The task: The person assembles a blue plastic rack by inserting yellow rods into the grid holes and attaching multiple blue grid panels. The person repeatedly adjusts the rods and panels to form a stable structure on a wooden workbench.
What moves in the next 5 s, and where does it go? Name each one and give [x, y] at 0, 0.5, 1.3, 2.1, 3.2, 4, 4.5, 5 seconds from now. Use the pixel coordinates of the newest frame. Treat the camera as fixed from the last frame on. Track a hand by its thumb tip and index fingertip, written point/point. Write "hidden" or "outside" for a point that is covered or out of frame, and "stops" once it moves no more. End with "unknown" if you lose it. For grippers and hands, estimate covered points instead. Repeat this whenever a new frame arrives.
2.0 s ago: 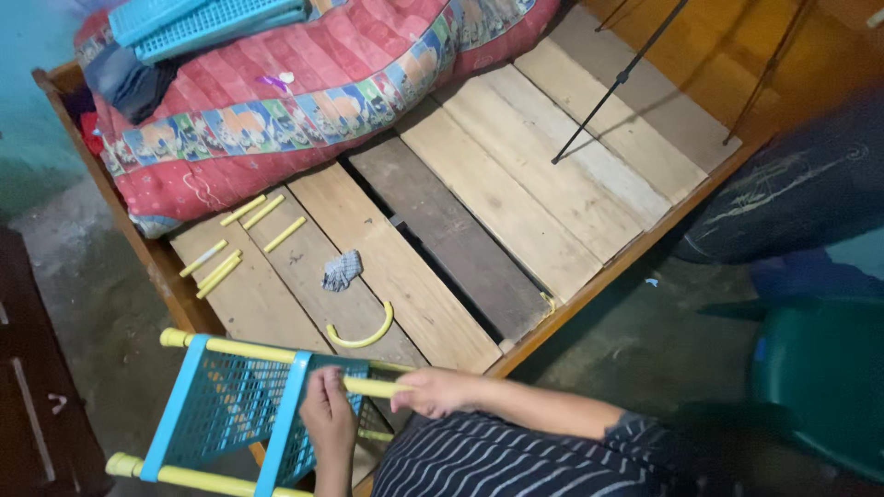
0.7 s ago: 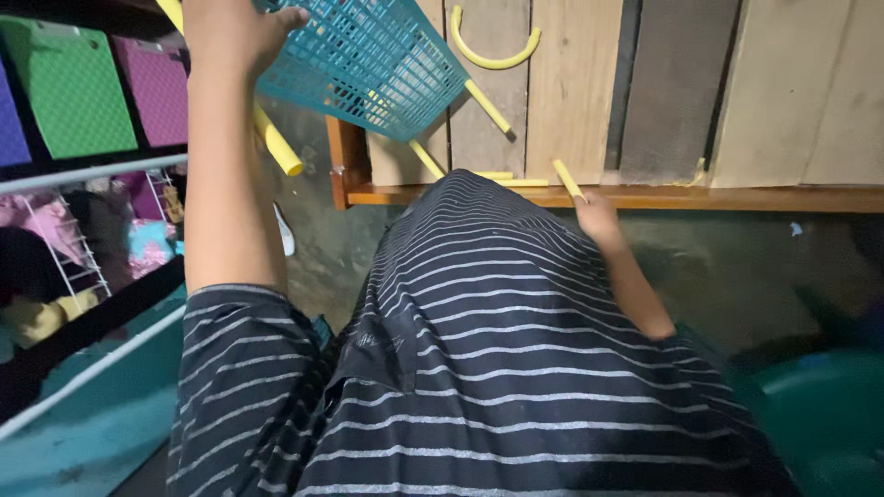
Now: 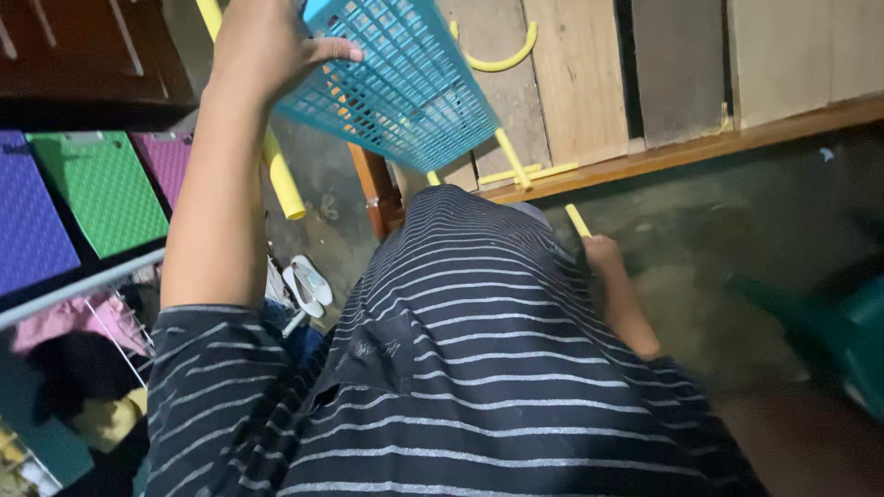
blue plastic rack with yellow legs: [380, 83] [400, 70] [435, 48] [393, 52] [378, 50] [376, 31] [371, 28] [360, 37]
straight yellow rod: [580, 224] [538, 227] [544, 205] [554, 89] [488, 49] [509, 60] [498, 48] [497, 79]
right hand: [577, 235]/[580, 237] [545, 240]/[549, 247] [547, 216]/[550, 222] [560, 137]/[557, 119] [485, 94]/[507, 38] [515, 50]/[506, 90] [491, 70]/[512, 67] [483, 45]/[483, 82]

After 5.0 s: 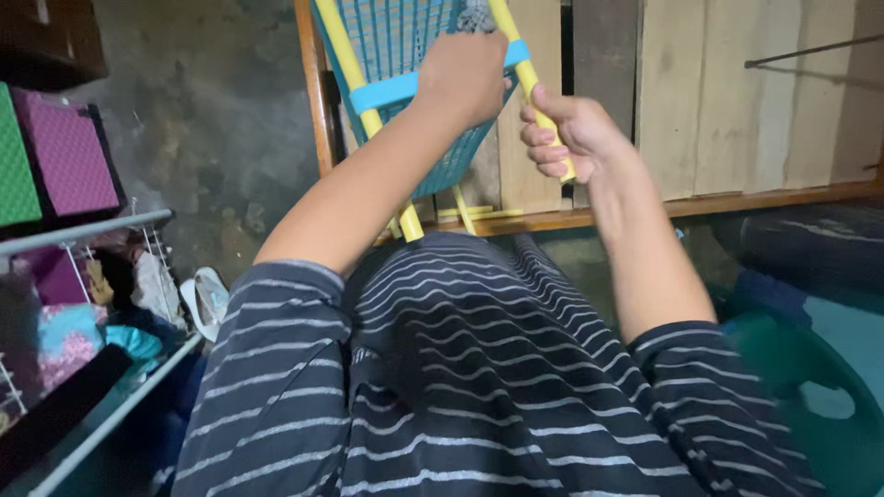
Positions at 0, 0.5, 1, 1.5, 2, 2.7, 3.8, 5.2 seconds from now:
blue plastic rack with yellow legs: [414, 76] [433, 92] [421, 85] [423, 78] [366, 91] [275, 122] [508, 208] [496, 145]
straight yellow rod: [546, 120] [531, 100] [533, 129] [527, 84] [459, 55] outside [331, 131] [331, 135]
left hand: [504, 89]/[490, 63] [513, 100]/[496, 67] [496, 103]/[482, 71] [503, 106]/[487, 58] [407, 57]/[395, 14] [12, 152]/[23, 129] [366, 145]/[365, 149] [397, 176]/[376, 171]
right hand: [535, 90]/[532, 121] [531, 118]/[545, 113] [525, 88]/[522, 117] [522, 93]/[536, 98] [596, 82]/[582, 83] [536, 216]/[543, 209] [687, 269]/[671, 265] [627, 162]/[625, 164]

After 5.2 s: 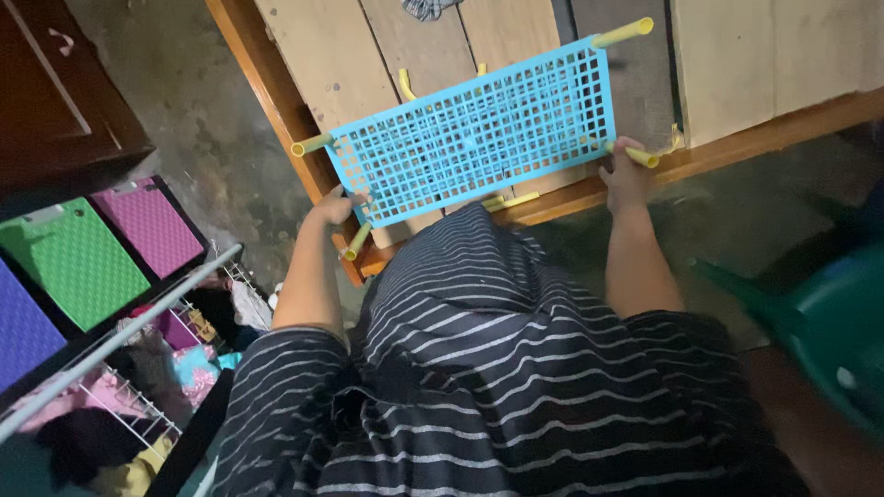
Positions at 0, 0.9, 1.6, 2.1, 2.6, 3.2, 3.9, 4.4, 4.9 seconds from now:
blue plastic rack with yellow legs: [470, 141] [509, 116] [634, 135] [718, 97] stops
straight yellow rod: [311, 144] [365, 47] outside [568, 86] stops
left hand: [371, 192]/[355, 181] [353, 236]/[350, 233] [322, 296]/[327, 291] [180, 287]/[190, 236] outside/[28, 65] outside unknown
right hand: [621, 141]/[623, 138] [489, 195]/[494, 177] [503, 163]/[535, 121] [307, 237]/[325, 168] outside unknown

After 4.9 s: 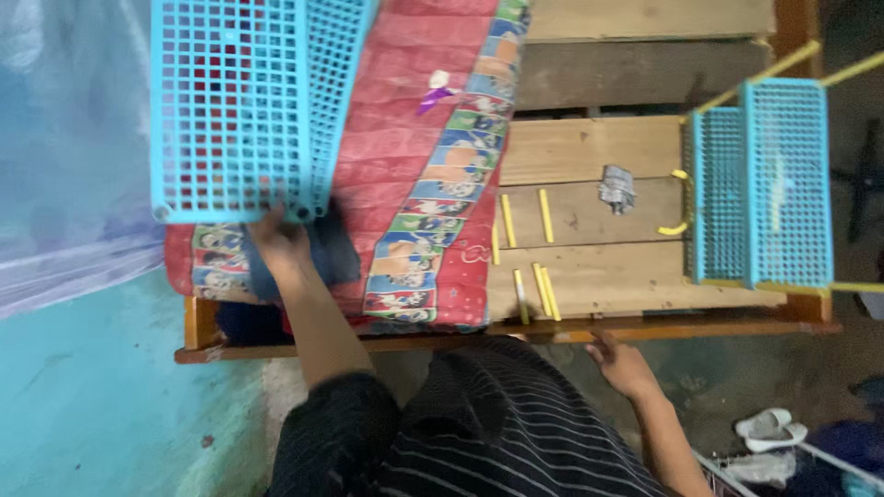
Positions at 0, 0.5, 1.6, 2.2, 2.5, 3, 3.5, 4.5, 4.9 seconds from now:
blue plastic rack with yellow legs: [767, 186] [767, 186] [732, 160] [688, 198] [687, 238] [689, 245] [675, 284] stops
straight yellow rod: [787, 287] hidden [767, 283] [710, 298] [710, 337] [700, 347] [673, 354] stops
blue plastic grid panel: [231, 69] [790, 322] outside outside outside outside outside outside outside
left hand: [286, 211]/[257, 186] [571, 392]/[583, 354] outside [868, 297]/[881, 303] [863, 326]/[868, 325] [857, 353]/[846, 346] outside/[874, 400] [853, 382]/[821, 379] [834, 379]/[813, 407]
right hand: [590, 346]/[598, 329] [753, 365]/[733, 341] outside outside outside outside outside outside/[839, 147] outside/[864, 150]

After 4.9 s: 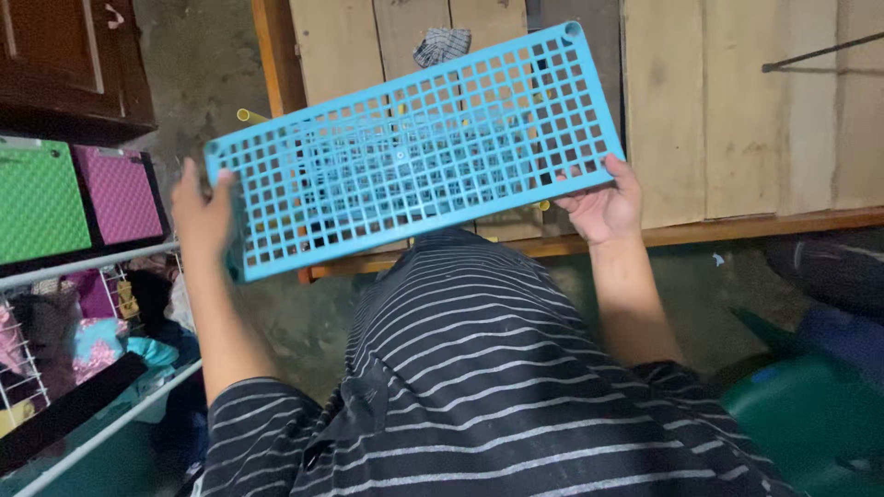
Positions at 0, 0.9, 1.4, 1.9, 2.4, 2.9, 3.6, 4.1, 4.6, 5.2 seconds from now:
blue plastic rack with yellow legs: [414, 168] [414, 168] [442, 156] [580, 147] [619, 193] [615, 203] [580, 193] [573, 192] [568, 172] [540, 172]
straight yellow rod: [251, 117] [293, 92] [308, 82] [419, 101] [445, 170] [448, 155] hidden hidden hidden hidden
blue plastic grid panel: [407, 155] [281, 103] [288, 130] [294, 149] [297, 163] [324, 137] [379, 130] [382, 120] [387, 114] [388, 109]
left hand: [230, 171]/[186, 159] [268, 160]/[242, 125] unknown
right hand: [614, 157]/[584, 137] [571, 216]/[587, 174] [548, 152]/[546, 169] [562, 151]/[587, 153] [473, 203]/[484, 181] [438, 216]/[446, 199] [420, 211]/[423, 191] [413, 203]/[415, 182] [403, 197]/[402, 175] [435, 219]/[435, 197]

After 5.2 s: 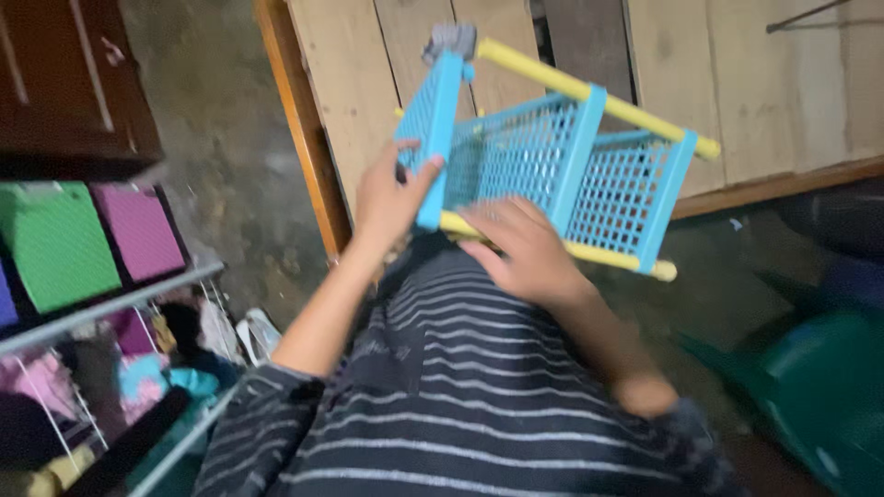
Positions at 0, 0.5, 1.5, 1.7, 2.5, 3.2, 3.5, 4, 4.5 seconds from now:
blue plastic rack with yellow legs: [573, 177] [564, 188] [560, 191] [557, 194] [584, 180] [576, 172] [585, 174] [583, 174] [575, 190]
blue plastic grid panel: [428, 138] [429, 154] [416, 156] [426, 164] [425, 162] [429, 156] [436, 157] [437, 147] [431, 158]
left hand: [434, 163]/[414, 148] [437, 181]/[407, 165] [439, 182]/[411, 177] [453, 151]/[413, 111] [443, 54]/[440, 88] [450, 49]/[447, 80] [458, 48]/[460, 77] [461, 27]/[471, 21] outside
right hand: [480, 251]/[480, 230] [535, 288]/[539, 310] [503, 99]/[509, 78] [507, 104]/[516, 84] [519, 87]/[525, 68] [511, 88]/[517, 68] [511, 90]/[521, 71] [515, 83]/[525, 71] [509, 103]/[521, 91]

